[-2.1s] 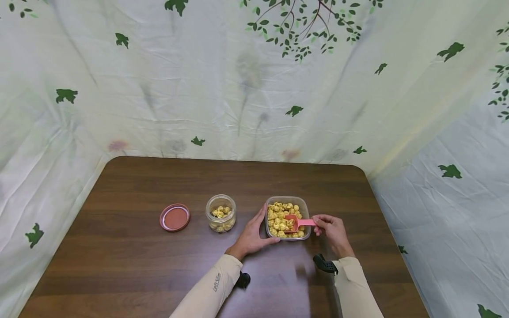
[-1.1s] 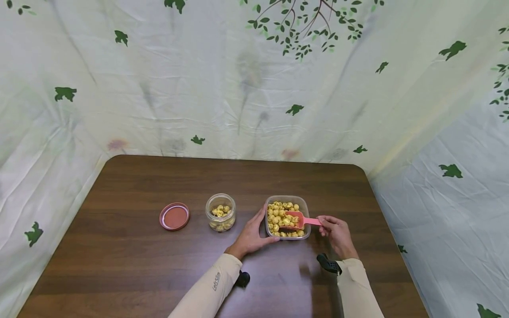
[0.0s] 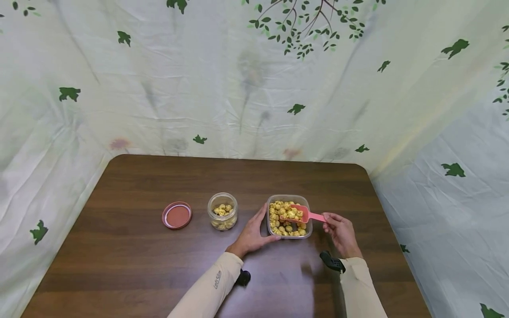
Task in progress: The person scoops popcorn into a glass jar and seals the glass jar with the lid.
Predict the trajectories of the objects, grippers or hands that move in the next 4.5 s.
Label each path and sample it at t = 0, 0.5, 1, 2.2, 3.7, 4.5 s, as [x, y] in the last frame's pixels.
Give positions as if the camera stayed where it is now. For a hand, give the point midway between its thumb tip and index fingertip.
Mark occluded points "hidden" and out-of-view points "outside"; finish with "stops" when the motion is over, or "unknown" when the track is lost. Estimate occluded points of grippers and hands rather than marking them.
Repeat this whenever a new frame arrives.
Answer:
pink plastic scoop: [305, 214] [306, 210] [305, 203] [290, 196] [263, 197] [254, 196]
right hand: [317, 214] [317, 210] [317, 205] [304, 196] [276, 196] [268, 193]

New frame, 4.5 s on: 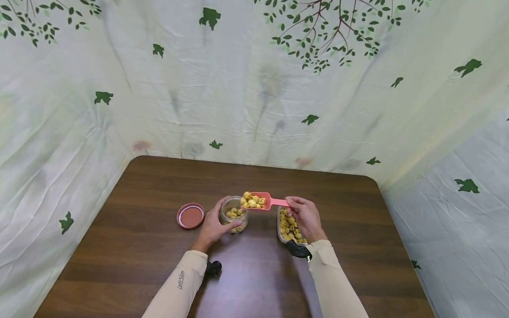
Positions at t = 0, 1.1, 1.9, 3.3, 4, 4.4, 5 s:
pink plastic scoop: [266, 201] [258, 199] [252, 200] [286, 192] [307, 199] [314, 205] [317, 212]
left hand: [228, 209] [228, 209] [227, 209] [237, 190] [268, 199] [275, 208] [274, 222]
right hand: [280, 198] [272, 191] [263, 191] [304, 190] [326, 199] [333, 205] [335, 210]

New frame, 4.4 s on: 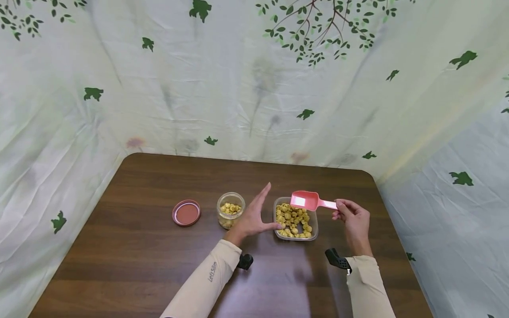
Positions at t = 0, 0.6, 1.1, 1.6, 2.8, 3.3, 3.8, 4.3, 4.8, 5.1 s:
pink plastic scoop: [309, 201] [313, 207] [313, 210] [313, 212] [312, 211] [311, 210] [306, 212] [309, 208] [307, 212] [306, 213]
left hand: [270, 204] [270, 218] [273, 220] stops
right hand: [328, 200] [331, 206] [330, 208] [330, 209] [323, 206] [317, 207] [313, 209] [312, 207] [318, 206] [317, 204]

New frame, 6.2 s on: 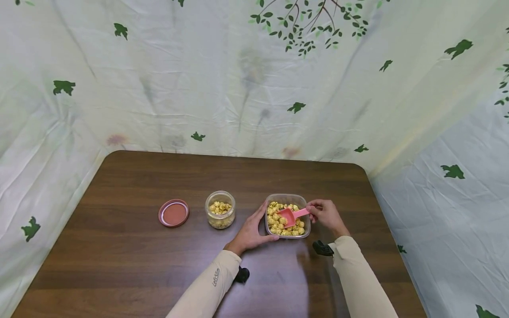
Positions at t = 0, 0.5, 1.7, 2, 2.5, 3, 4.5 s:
pink plastic scoop: [291, 216] [292, 219] [292, 220] [291, 220] [291, 219] [293, 219] [302, 213]
right hand: [299, 207] [300, 212] [301, 216] [301, 215] [301, 215] [302, 214] [311, 211]

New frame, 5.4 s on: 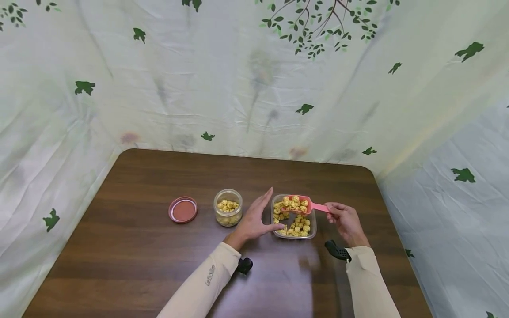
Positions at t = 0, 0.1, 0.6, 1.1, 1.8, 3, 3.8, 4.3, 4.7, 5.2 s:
pink plastic scoop: [309, 205] [308, 204] [304, 199] [297, 196] [284, 193] [267, 192] [259, 193] [254, 192] [252, 191] [248, 191]
left hand: [271, 206] [270, 204] [263, 194] [240, 187] [220, 194] [219, 202] stops
right hand: [319, 204] [320, 203] [315, 198] [309, 193] [295, 190] [279, 189] [272, 187] [267, 185] [264, 183] [262, 181]

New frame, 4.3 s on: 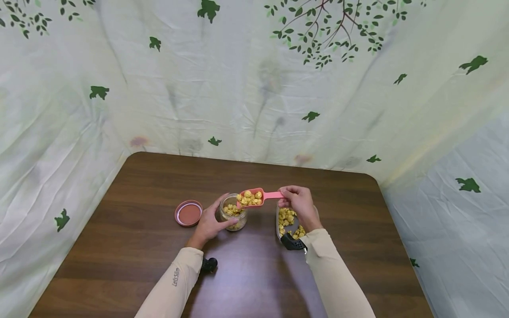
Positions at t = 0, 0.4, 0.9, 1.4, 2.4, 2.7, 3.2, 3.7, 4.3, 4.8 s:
pink plastic scoop: [261, 196] [259, 196] [255, 195] [253, 197] [256, 196] [259, 194] [272, 189] [286, 189] [304, 196] [314, 203]
left hand: [226, 206] [226, 207] [226, 206] [226, 207] [226, 206] [224, 199] [231, 191] [245, 191] [264, 199] [274, 210]
right hand: [273, 190] [271, 188] [269, 186] [266, 186] [273, 188] [277, 188] [290, 186] [305, 188] [322, 193] [331, 199]

